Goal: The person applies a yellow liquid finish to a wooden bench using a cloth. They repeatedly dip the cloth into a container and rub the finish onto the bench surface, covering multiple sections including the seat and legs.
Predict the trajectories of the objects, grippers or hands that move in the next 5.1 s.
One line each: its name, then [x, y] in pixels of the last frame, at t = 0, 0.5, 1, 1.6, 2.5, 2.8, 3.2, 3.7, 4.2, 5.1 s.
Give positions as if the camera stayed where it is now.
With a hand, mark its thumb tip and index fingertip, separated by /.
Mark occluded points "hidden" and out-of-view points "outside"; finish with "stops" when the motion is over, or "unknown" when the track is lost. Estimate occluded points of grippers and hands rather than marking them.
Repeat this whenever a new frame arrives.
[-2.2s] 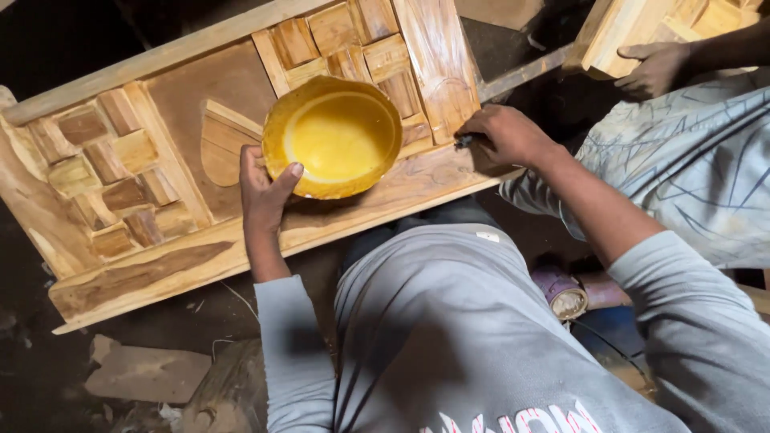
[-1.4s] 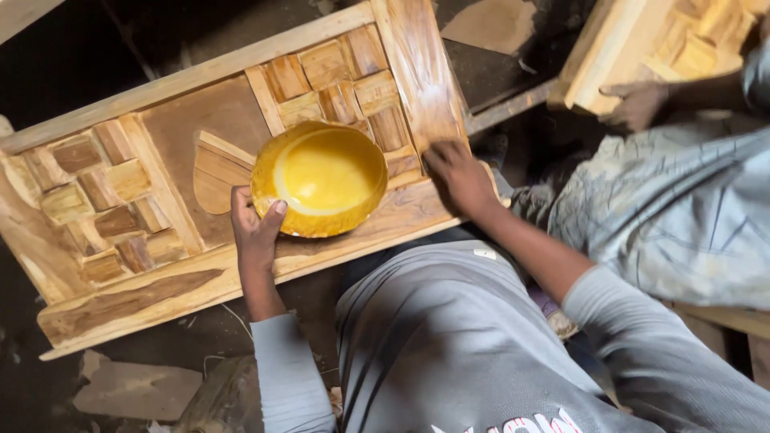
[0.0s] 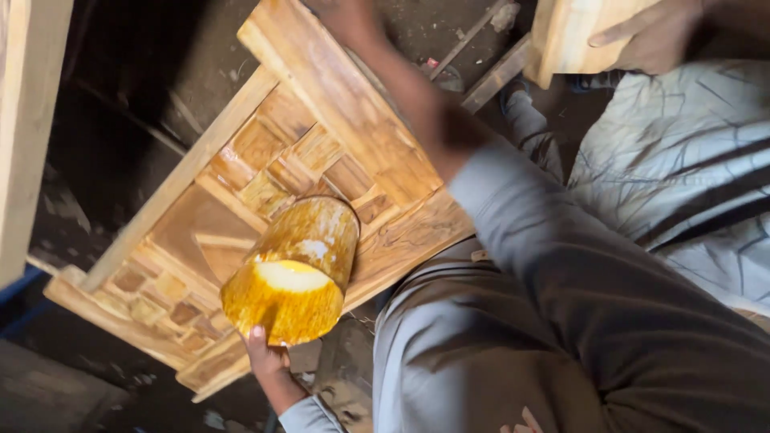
yellow-stained plastic container: [292, 272] [292, 273] [289, 268] [286, 257] [289, 269] [289, 272] [289, 269] [285, 278] [291, 300] [288, 271]
small dark cloth wad: [378, 112] [408, 107] [413, 110] [418, 113] [450, 149] [465, 182] [488, 174] [497, 182] [503, 176] [512, 184]
left hand: [262, 327]/[246, 302] [261, 329]/[250, 309] [259, 322]/[247, 302] [260, 313]/[237, 287] [265, 316]/[237, 281] [265, 318]/[240, 283] [265, 316]/[237, 282] [266, 322]/[245, 289] [262, 328]/[252, 303] [255, 314]/[259, 296]

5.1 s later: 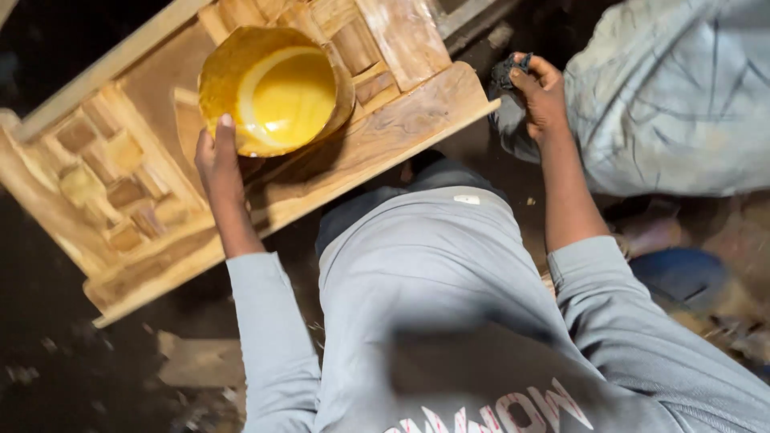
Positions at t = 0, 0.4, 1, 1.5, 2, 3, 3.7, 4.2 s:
yellow-stained plastic container: [274, 91] [275, 89] [275, 87] [268, 92] [267, 101] [259, 98] [263, 96] [271, 99]
small dark cloth wad: [508, 73] [412, 158] [423, 160] [392, 134] [296, 123] [286, 114] [280, 92] hidden
right hand: [511, 77]/[513, 65] [422, 166]/[418, 147] [419, 159]/[428, 149] [407, 136]/[403, 112] [315, 137]/[283, 107] [293, 122]/[271, 112] [287, 105]/[276, 95] [292, 82]/[296, 81]

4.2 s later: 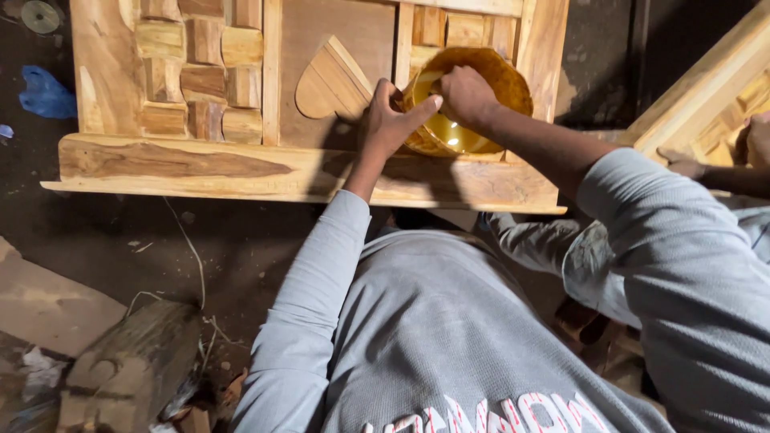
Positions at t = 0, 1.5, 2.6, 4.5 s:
yellow-stained plastic container: [469, 102] [471, 99] [456, 92] [474, 106]
small dark cloth wad: hidden [551, 163] [555, 219] hidden
left hand: [437, 102]/[400, 100] [434, 90]/[407, 93] [448, 97]/[416, 82] [436, 103]/[422, 75]
right hand: [445, 97]/[447, 98] [554, 184]/[561, 169] [549, 215]/[559, 216] [477, 202]/[479, 204]

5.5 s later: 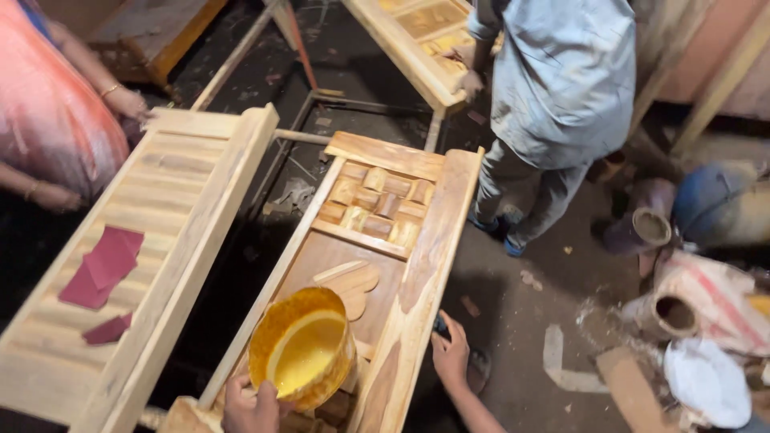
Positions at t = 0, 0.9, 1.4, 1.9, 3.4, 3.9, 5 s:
yellow-stained plastic container: [302, 349] [301, 406] [280, 405] [278, 406] [307, 398] [290, 407] [300, 392]
small dark cloth wad: [440, 325] [440, 341] [441, 311] [428, 352] [431, 367] [431, 365] [433, 328]
left hand: [270, 383]/[260, 375] outside outside outside outside outside outside
right hand: [434, 330]/[442, 308] [433, 353]/[440, 330] [447, 319]/[447, 298] [432, 362]/[427, 345] [429, 376]/[435, 351] [432, 374]/[430, 354] [438, 337]/[440, 331]

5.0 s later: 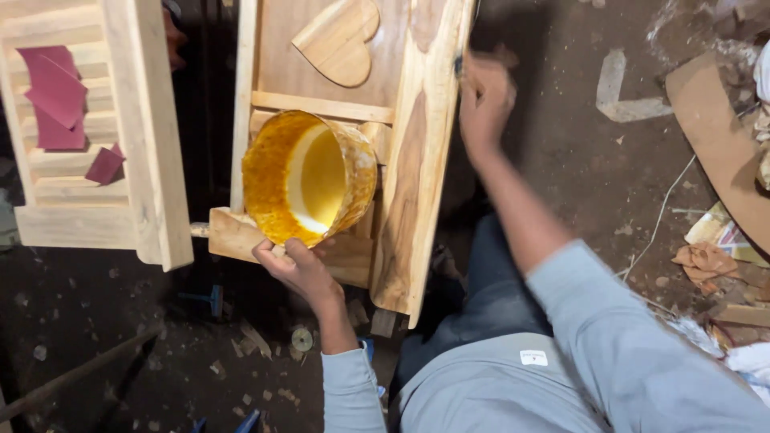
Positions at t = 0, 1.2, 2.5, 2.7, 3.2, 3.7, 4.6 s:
small dark cloth wad: [460, 65] [473, 66] [450, 188] [447, 206] [459, 194] [468, 185] [451, 206]
right hand: [467, 77]/[469, 65] [472, 70]/[473, 54] [466, 118]/[468, 100] [449, 208]/[450, 190] [458, 158]/[459, 147] [471, 179]/[468, 170] [449, 213]/[450, 189]

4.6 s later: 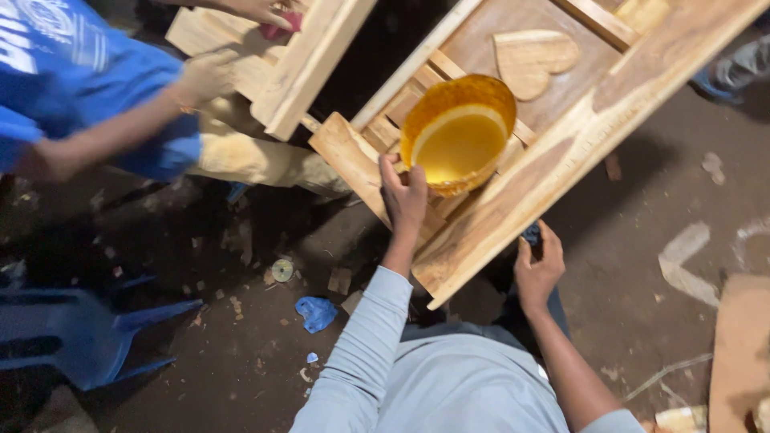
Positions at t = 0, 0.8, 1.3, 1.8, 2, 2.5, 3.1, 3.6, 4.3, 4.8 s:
small dark cloth wad: [532, 236] [530, 240] [539, 231] [548, 223] [552, 219] [541, 220] [532, 218] [571, 175] [530, 211] [543, 207]

